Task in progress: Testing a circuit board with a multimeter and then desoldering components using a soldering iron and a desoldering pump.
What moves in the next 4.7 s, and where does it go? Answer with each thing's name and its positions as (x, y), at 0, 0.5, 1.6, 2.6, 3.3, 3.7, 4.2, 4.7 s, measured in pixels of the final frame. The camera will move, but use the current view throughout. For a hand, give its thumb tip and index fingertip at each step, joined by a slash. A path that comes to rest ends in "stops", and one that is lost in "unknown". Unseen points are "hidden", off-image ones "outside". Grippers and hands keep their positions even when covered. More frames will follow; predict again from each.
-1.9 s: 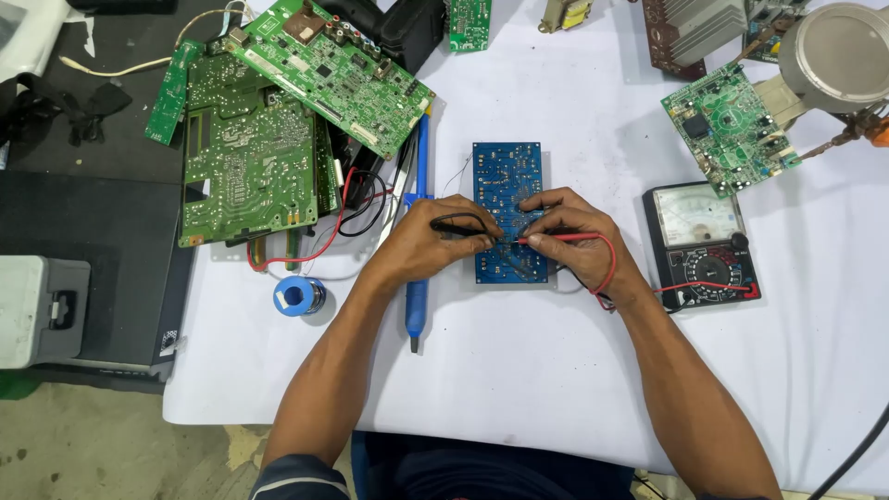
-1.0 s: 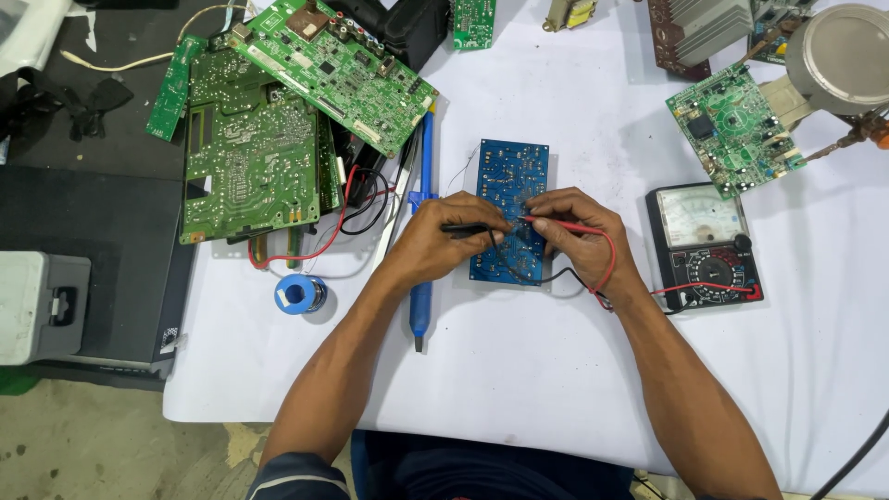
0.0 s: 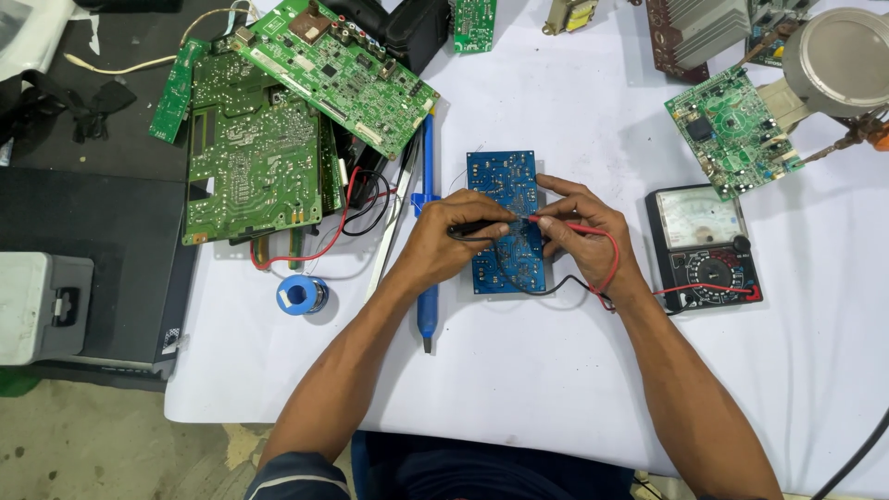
blue circuit board: (506, 222) (505, 224) (510, 235) (507, 250) (507, 249) stops
right hand: (541, 223)/(539, 218) (543, 209)/(542, 202) (544, 210)/(540, 203) (533, 217)/(530, 206) (530, 225)/(526, 217) (542, 215)/(537, 207) (548, 209)/(544, 203) (545, 209)/(543, 200)

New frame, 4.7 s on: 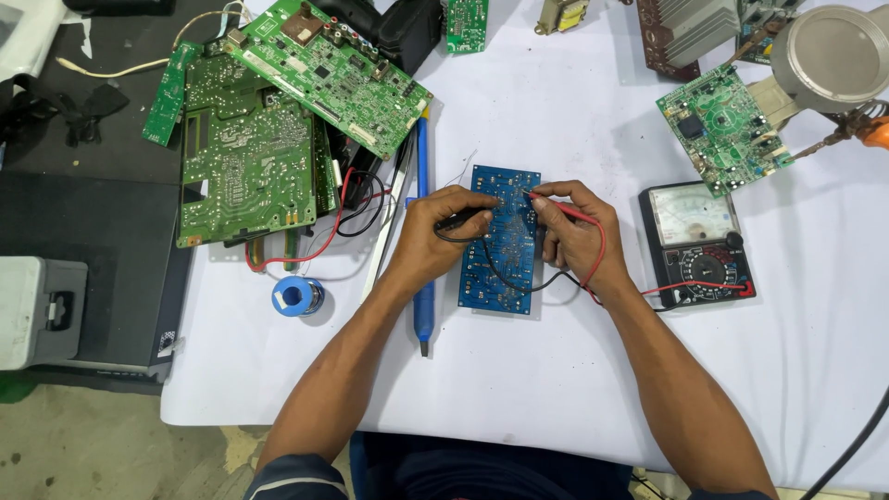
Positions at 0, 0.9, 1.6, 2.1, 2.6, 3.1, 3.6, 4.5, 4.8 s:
red multimeter probe: (560, 206) (564, 206) (560, 209) (562, 207) (559, 221) (561, 220) (559, 216) (557, 221) (558, 228)
black multimeter probe: (463, 215) (464, 211) (464, 211) (468, 219) (478, 227) (475, 224) (475, 228) (473, 228) (470, 239)
left hand: (492, 215)/(499, 204) (491, 208)/(499, 196) (493, 208)/(500, 196) (496, 219)/(505, 207) (504, 228)/(515, 217) (503, 224)/(512, 214) (505, 229)/(514, 220) (501, 230)/(512, 222) (504, 246)/(511, 237)
right hand: (539, 206)/(537, 197) (542, 202)/(539, 195) (536, 206)/(532, 201) (539, 204)/(537, 199) (535, 217)/(533, 212) (534, 218)/(532, 214) (537, 210)/(535, 205) (531, 218)/(529, 212) (532, 229)/(530, 227)

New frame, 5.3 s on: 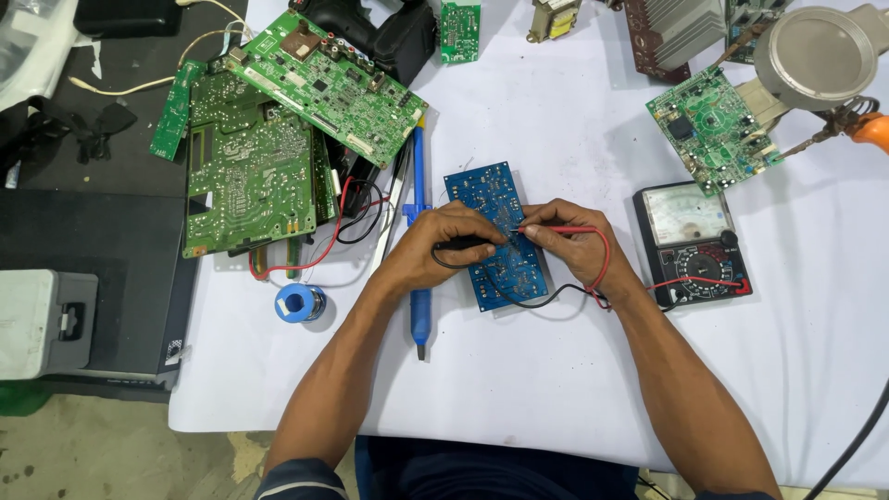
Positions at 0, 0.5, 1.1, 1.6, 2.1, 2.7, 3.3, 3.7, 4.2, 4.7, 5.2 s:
left hand: (497, 250)/(506, 243) (495, 238)/(504, 231) (495, 261)/(505, 249) (497, 257)/(505, 246) (495, 258)/(500, 248) (497, 253)/(506, 243) (498, 250)/(505, 243) (494, 258)/(500, 247) (494, 253)/(501, 245) (498, 257)/(498, 253) (501, 268)/(503, 259)
right hand: (529, 230)/(525, 227) (528, 242)/(527, 239) (537, 246)/(538, 245) (535, 239)/(535, 246) (533, 239)/(533, 245) (533, 242)/(536, 248) (530, 242)/(533, 250) (529, 241)/(532, 249) (531, 237)/(533, 243) (532, 236)/(535, 244) (531, 250)/(534, 257)

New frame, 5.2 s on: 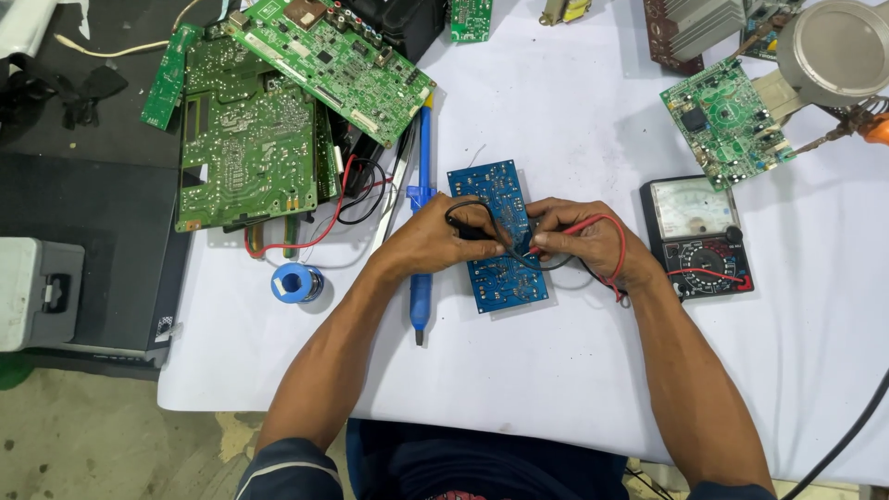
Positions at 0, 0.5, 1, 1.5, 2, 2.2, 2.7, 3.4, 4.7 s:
blue circuit board: (497, 236) (495, 223) (494, 221) (495, 221) (492, 220) (491, 220) (492, 220) (497, 213) (500, 211)
red multimeter probe: (561, 236) (558, 226) (560, 233) (560, 233) (559, 235) (551, 230) (546, 240) (540, 239) (546, 220)
black multimeter probe: (474, 232) (469, 217) (473, 233) (474, 235) (467, 236) (461, 235) (453, 232) (453, 219) (453, 219)
left hand: (504, 255)/(507, 247) (499, 229)/(503, 224) (500, 258)/(501, 250) (512, 256)/(510, 248) (497, 264)/(498, 252) (490, 264)/(493, 254) (483, 254)/(487, 243) (487, 242)/(489, 231) (483, 239)/(492, 227)
right hand: (534, 239)/(537, 246) (534, 227)/(534, 236) (533, 237)/(536, 246) (535, 235)/(543, 248) (531, 242)/(534, 250) (525, 242)/(524, 239) (516, 252)/(514, 243) (512, 252)/(511, 241) (521, 216)/(520, 216)

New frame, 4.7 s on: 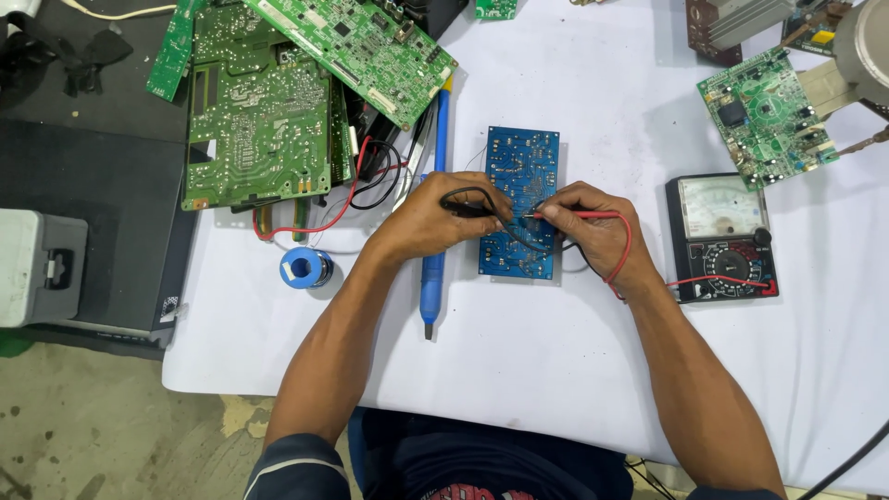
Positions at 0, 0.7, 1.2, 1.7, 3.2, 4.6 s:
left hand: (501, 231)/(511, 220) (494, 218)/(506, 207) (496, 212)/(507, 198) (495, 210)/(505, 195) (506, 215)/(514, 200) (510, 217)/(518, 202)

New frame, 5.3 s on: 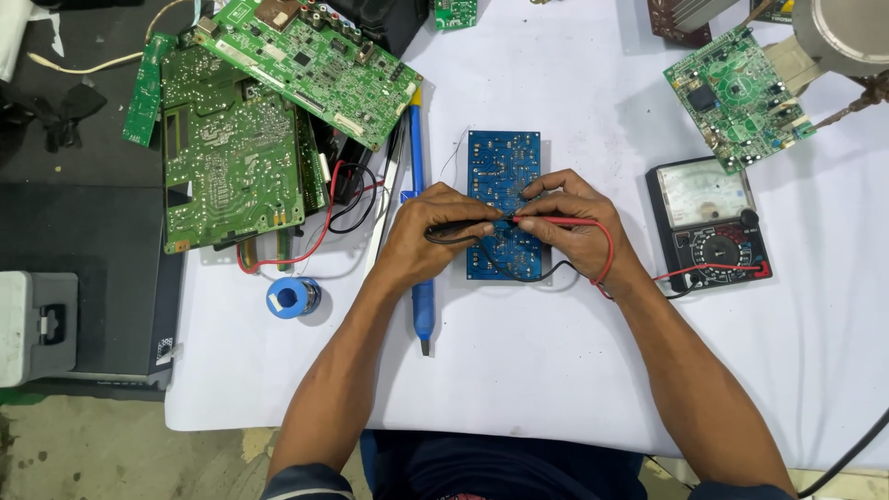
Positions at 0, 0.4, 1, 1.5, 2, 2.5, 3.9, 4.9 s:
blue circuit board: (504, 206) (504, 204) (512, 206) (515, 202) (524, 222) (523, 221) (519, 224) (515, 226)
red multimeter probe: (549, 219) (551, 218) (561, 215) (582, 197) (561, 211) (555, 211) (551, 218) (542, 224)
black multimeter probe: (454, 226) (441, 219) (460, 223) (475, 230) stops
right hand: (524, 223)/(522, 214) (527, 222)/(523, 215) (535, 211)/(536, 213) (558, 180)/(560, 183) (530, 207)/(534, 197) (531, 204)/(538, 198) (527, 209)/(530, 202) (520, 219)/(519, 206)

